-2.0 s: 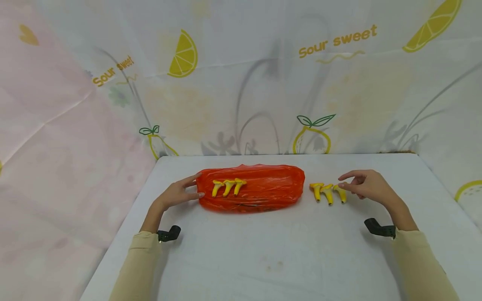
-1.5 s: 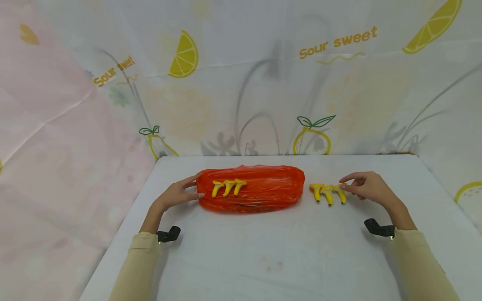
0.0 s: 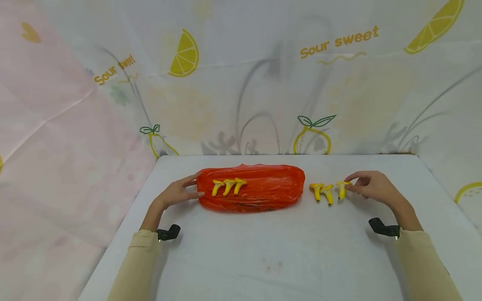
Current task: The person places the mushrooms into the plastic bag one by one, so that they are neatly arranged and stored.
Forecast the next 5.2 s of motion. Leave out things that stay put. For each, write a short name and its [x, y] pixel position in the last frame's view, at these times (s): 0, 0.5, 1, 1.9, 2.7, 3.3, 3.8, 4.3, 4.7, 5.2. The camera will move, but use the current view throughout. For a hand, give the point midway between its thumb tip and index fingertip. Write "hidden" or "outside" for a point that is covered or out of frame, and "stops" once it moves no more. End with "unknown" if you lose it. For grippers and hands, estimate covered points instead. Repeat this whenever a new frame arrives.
yellow mushroom: [342, 189] [340, 183] [331, 178] [310, 170] [286, 169] [272, 172] [261, 174] [254, 179] [251, 180] [249, 184]
right hand: [343, 187] [341, 181] [332, 175] [311, 168] [286, 165] [272, 168] [260, 170] [253, 175] [250, 177] [247, 180]

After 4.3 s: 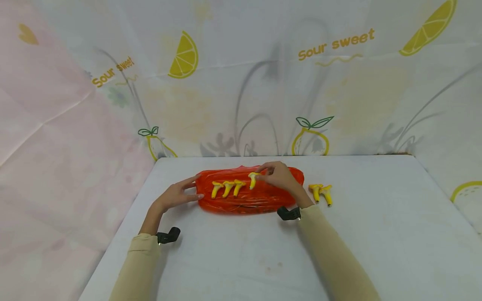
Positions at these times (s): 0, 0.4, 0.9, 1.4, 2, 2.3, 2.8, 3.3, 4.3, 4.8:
right hand: [252, 176] [249, 179] [246, 182] [246, 183] [263, 176] [276, 171] [290, 171] [303, 175] [320, 188] [322, 190]

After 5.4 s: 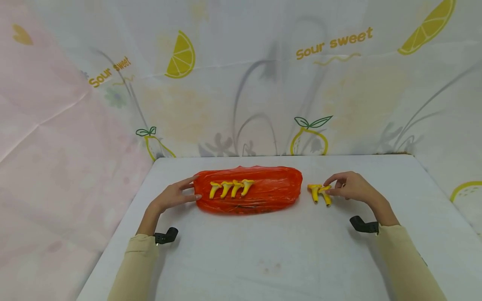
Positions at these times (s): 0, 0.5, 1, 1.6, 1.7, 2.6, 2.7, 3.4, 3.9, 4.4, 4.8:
yellow mushroom: [325, 195] [327, 194] [329, 192] [327, 185] [326, 183] [308, 173] [306, 173] [291, 171] [282, 172] [272, 173] [268, 174]
right hand: [322, 190] [324, 191] [329, 189] [326, 182] [325, 180] [309, 170] [307, 169] [291, 167] [281, 168] [271, 169] [268, 170]

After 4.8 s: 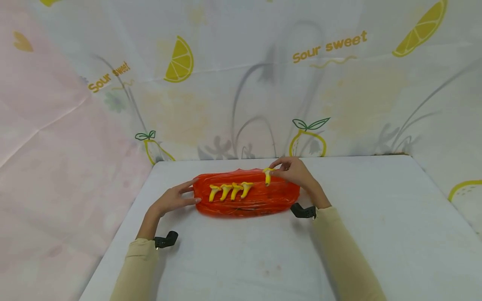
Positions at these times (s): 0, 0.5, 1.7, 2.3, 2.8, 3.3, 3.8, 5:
yellow mushroom: [267, 176] [261, 180] [256, 187] stops
right hand: [267, 172] [260, 177] [255, 184] [261, 179] [272, 176] [282, 177] [293, 179] [308, 187]

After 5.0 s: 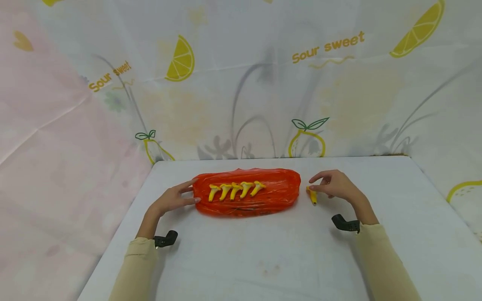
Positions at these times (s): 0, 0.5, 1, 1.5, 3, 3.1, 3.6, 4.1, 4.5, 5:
yellow mushroom: [313, 194] [312, 194] [313, 193] [314, 192] [315, 180] [315, 180] [313, 176] [307, 173] [302, 173] [295, 172]
right hand: [307, 187] [310, 188] [311, 190] [314, 189] [316, 178] [316, 177] [314, 173] [309, 172] [304, 171] [296, 169]

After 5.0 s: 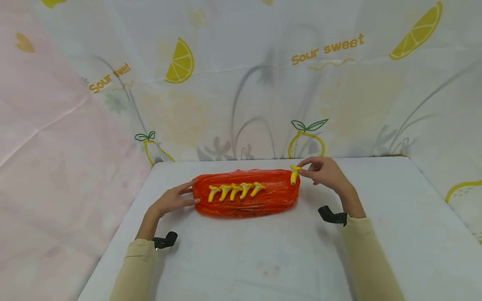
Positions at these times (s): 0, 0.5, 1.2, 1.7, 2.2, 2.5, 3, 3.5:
yellow mushroom: [294, 174] [287, 174] [277, 175] [270, 179] [269, 185] [269, 187] stops
right hand: [296, 171] [288, 170] [277, 172] [271, 175] [268, 182] [268, 183] stops

